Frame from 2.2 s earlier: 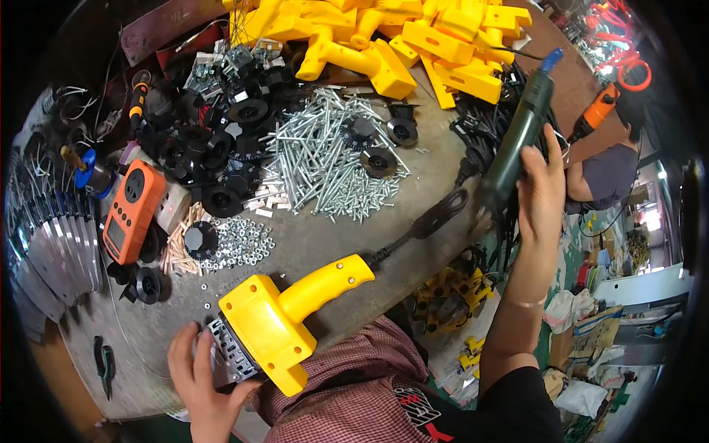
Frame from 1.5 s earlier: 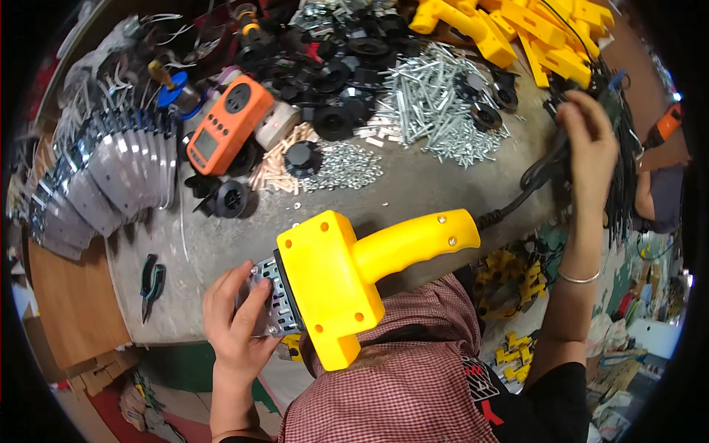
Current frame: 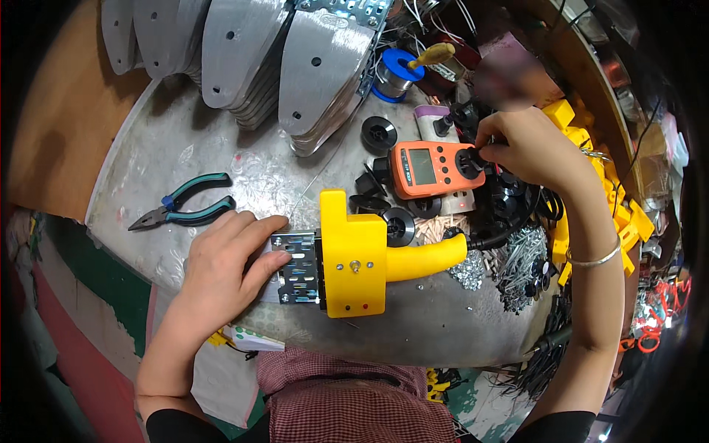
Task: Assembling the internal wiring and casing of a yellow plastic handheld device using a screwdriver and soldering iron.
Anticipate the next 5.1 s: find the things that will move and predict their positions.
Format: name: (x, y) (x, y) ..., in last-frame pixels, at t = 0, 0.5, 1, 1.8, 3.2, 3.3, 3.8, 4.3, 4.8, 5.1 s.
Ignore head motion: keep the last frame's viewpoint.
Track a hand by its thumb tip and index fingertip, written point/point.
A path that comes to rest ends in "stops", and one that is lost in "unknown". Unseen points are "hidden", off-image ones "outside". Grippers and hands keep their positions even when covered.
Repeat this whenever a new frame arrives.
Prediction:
yellow pipe welder with cord: (354, 260) (357, 278) (357, 278) (357, 278) (357, 278) (357, 278) (357, 278) (357, 278) (348, 269) (346, 269)
black dial knob: (398, 226) (398, 226) (398, 226) (398, 226) (398, 226) (398, 226) (398, 226) (398, 226) (398, 226) (380, 225)
left hand: (283, 257)/(278, 226) (415, 212)/(414, 159) (479, 192)/(437, 170) (469, 181)/(430, 166) (249, 349)/(234, 327) (259, 355)/(251, 333) (260, 352)/(256, 343) (226, 334)/(218, 316) (268, 310)/(267, 280) (257, 303)/(265, 282)
right hand: (489, 152)/(487, 140) (490, 164)/(481, 150) (496, 178)/(488, 160) (495, 150)/(488, 146) (394, 220)/(395, 199) (329, 322)/(316, 310) (267, 354)/(267, 347) (403, 300)/(407, 300) (402, 305)/(407, 289) (392, 249)/(395, 237)

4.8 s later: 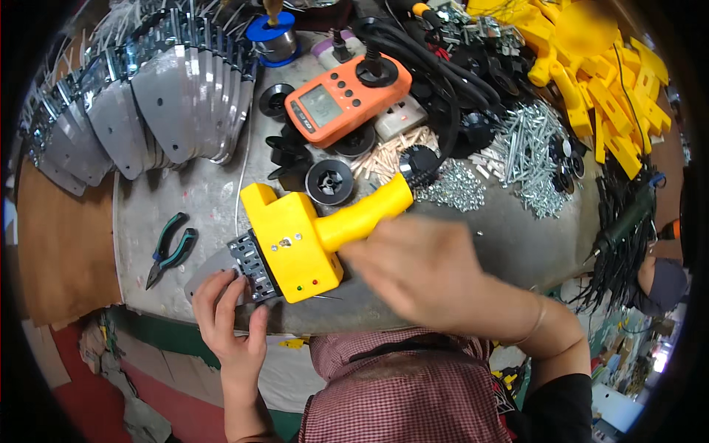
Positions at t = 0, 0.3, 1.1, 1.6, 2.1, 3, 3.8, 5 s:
yellow pipe welder with cord: (296, 244) (295, 245) (292, 242) (293, 239) (283, 276) (289, 280) (289, 277) (298, 267)
black dial knob: (329, 182) (317, 184) (270, 290) (227, 262) (222, 286) (234, 294) (272, 284) (287, 280)
left hand: (261, 306)/(242, 281) (245, 303)/(236, 284) (278, 304)/(258, 272) (204, 278)/(211, 236) (214, 304)/(198, 263) (231, 312)/(228, 282) (273, 289)/(241, 295) (290, 319)/(291, 299)
right hand: (362, 262)/(356, 243) (341, 204)/(342, 189) (352, 286)/(352, 289) (378, 218)/(367, 210) (336, 231)/(336, 232) (318, 262)/(325, 233) (341, 237)/(338, 226) (350, 224)/(343, 219)

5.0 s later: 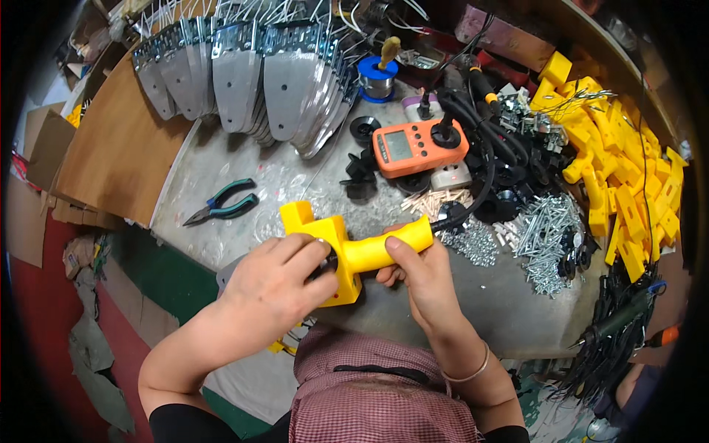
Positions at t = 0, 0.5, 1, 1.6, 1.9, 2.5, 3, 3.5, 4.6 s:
yellow pipe welder with cord: (336, 257) (299, 263) (194, 260) (226, 309) (237, 283) (273, 316) (270, 316) (270, 316) hidden
black dial knob: (326, 261) (307, 269) (204, 276) hidden hidden hidden hidden hidden hidden
left hand: (313, 294)/(323, 276) (388, 265)/(398, 207) (259, 256)/(231, 184) (229, 312)/(229, 306) (243, 300)/(243, 293) (297, 324)/(298, 321) (306, 324)/(309, 318) (226, 302)/(231, 289) (420, 354)/(458, 297)
right hand: (388, 240)/(383, 237) (453, 162)/(462, 142) (414, 120)/(407, 102) (363, 260)/(361, 260) (366, 267)/(367, 269) (361, 276)/(366, 277) (354, 276)/(354, 276) (366, 316)/(359, 309) (454, 346)/(459, 317)

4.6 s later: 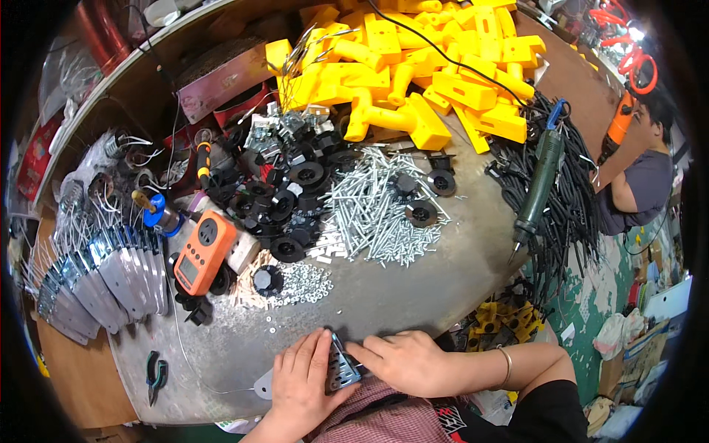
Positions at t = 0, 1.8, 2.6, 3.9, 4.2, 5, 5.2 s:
metal heating plate with wires: (321, 371) (283, 374) (281, 367) (296, 375) stops
yellow casing half with dial hole: hidden hidden (411, 119) (330, 371) (437, 139) (414, 133) (414, 133)
yellow casing cover half: (418, 122) (418, 122) (401, 117) (299, 377) (198, 355) (321, 346) (276, 337)
left hand: (354, 390)/(327, 335) (358, 382)/(329, 332) (353, 377)/(324, 327) (359, 417)/(298, 319) (253, 390)/(198, 302) (276, 436)/(261, 319) (247, 370)/(253, 328)
right hand: (374, 365)/(353, 342) (357, 333)/(350, 322) (420, 149)/(422, 134) (360, 410)/(328, 318) (441, 221)/(443, 139) (363, 291)/(344, 298) (338, 228)/(331, 204)

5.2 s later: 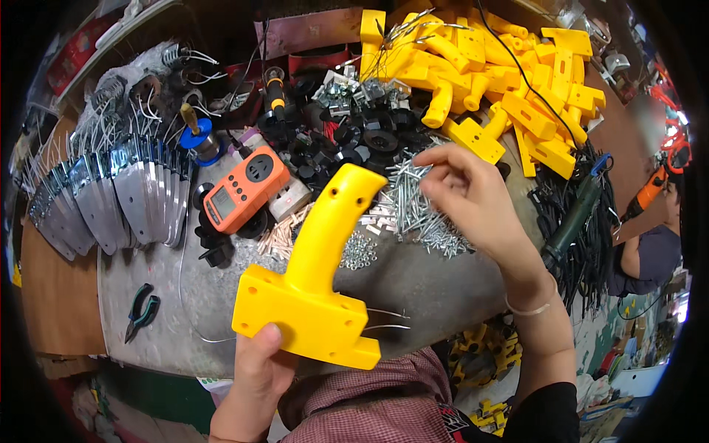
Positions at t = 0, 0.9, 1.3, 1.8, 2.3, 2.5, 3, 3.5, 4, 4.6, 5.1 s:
yellow casing half with dial hole: (476, 137) (476, 137) (465, 140) (551, 130) (319, 239) (222, 263) (291, 283) (305, 289) (333, 305) (329, 297) (307, 296)
yellow casing cover half: (307, 299) (368, 158) (406, 103) (428, 100) (441, 116) stops
long silver screws: (421, 172) (496, 135) (486, 124) (567, 159) (493, 311) (429, 263) (409, 280) (402, 317) (377, 330) (379, 346) hidden
left hand: (275, 330)/(281, 284) (386, 175)/(370, 150) (417, 111)/(409, 80) (424, 100)/(434, 44) (356, 320)/(354, 236) (248, 299)/(249, 235) (312, 330)/(288, 274) (326, 342)/(301, 286) (343, 337)/(299, 275) (343, 322)/(321, 279) (334, 342)/(315, 292)
right hand: (410, 200)/(406, 175) (504, 128)/(502, 129) (485, 122)/(484, 122) (561, 135)/(563, 143) (502, 266)/(479, 259) (447, 269)/(444, 258) (420, 296)/(411, 271) (426, 301)/(422, 278) (396, 302)/(392, 271) (404, 331)/(444, 321) (407, 323)/(386, 299)

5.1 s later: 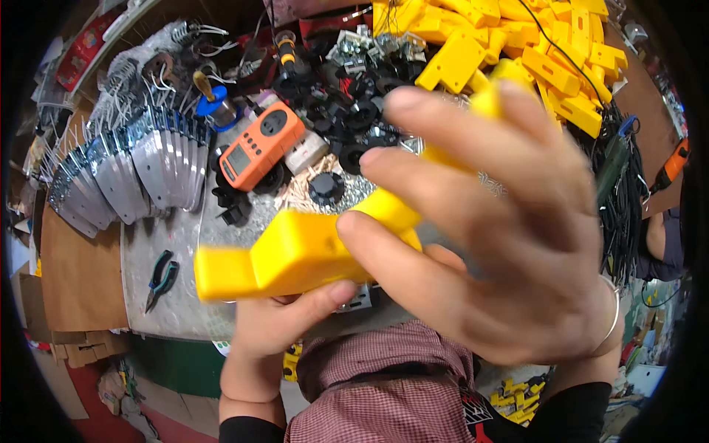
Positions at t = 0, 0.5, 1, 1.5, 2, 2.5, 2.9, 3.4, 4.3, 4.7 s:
dark green electric screwdriver: (613, 166) (613, 166) (613, 166) (613, 166) (599, 178) (604, 187) (509, 205) (513, 207) (513, 206) (519, 205)
metal heating plate with wires: (352, 299) (322, 288) (323, 288) (319, 288) (313, 296) (313, 302) (310, 303) (314, 306) (321, 304) (321, 304)
yellow casing half with dial hole: (321, 244) (417, 259) (404, 265) (398, 263) (395, 261) (392, 262) (391, 257) (390, 258) stops
small steel nut: hidden (314, 229) (314, 229) (314, 229) (314, 229) (314, 229) (314, 229) (314, 229) (335, 255) (345, 267)
left hand: (345, 289)/(327, 236) (380, 323)/(364, 231) (382, 317)/(362, 228) (386, 321)/(359, 225) (370, 317)/(342, 248) (373, 321)/(348, 262) (380, 319)/(353, 260) (384, 319)/(357, 260) (313, 251)/(310, 243) (339, 278)/(334, 273)
right hand: (417, 249)/(390, 212) (452, 278)/(450, 234) (434, 283)/(428, 239) (425, 280)/(425, 239) (583, 187)/(611, 165) (615, 173)/(595, 152) (556, 168)/(526, 158) (562, 172)/(533, 163) (552, 172)/(527, 159) (554, 173)/(529, 163)

